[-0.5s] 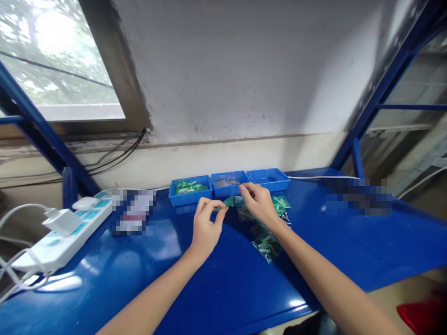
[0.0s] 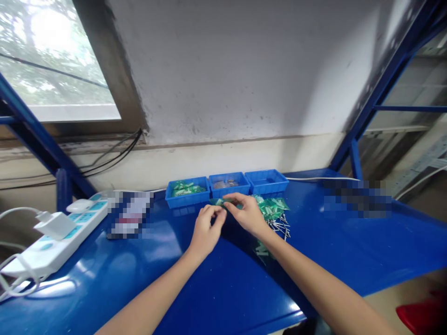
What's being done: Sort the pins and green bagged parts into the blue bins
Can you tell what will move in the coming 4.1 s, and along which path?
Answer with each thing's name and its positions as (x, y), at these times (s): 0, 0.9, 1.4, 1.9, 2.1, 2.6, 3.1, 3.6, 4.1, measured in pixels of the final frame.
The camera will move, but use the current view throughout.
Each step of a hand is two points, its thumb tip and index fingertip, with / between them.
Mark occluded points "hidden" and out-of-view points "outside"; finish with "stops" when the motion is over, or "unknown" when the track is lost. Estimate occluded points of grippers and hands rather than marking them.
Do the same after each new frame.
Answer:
small green parts bag: (219, 203) (215, 200) (187, 182) hidden hidden hidden hidden hidden hidden
small green parts bag: hidden hidden hidden (237, 204) (236, 204) (217, 203) (224, 203) (217, 208) (221, 200)
left hand: (223, 211)/(225, 213) (214, 203)/(219, 211) (183, 183)/(181, 182) (202, 195)/(198, 187) (209, 199)/(208, 192) (210, 199)/(215, 212) (220, 211)/(224, 208) (211, 200)/(212, 203) (217, 206)/(220, 213)
right hand: (226, 203)/(223, 198) (224, 205)/(216, 207) (227, 203)/(220, 199) (240, 202)/(241, 194) (236, 210)/(235, 202) (223, 207)/(218, 208) (227, 198)/(227, 210) (226, 214)/(214, 207) (224, 204)/(217, 203)

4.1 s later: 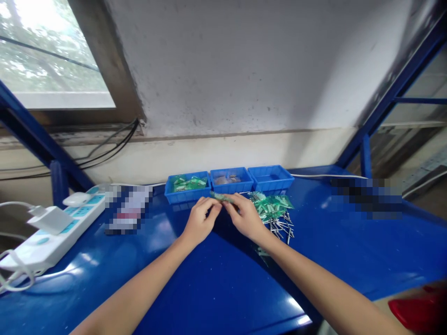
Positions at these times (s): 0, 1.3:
left hand: (219, 205)/(221, 212) (214, 201)/(212, 195)
right hand: (226, 202)/(218, 201) (251, 199)/(256, 189)

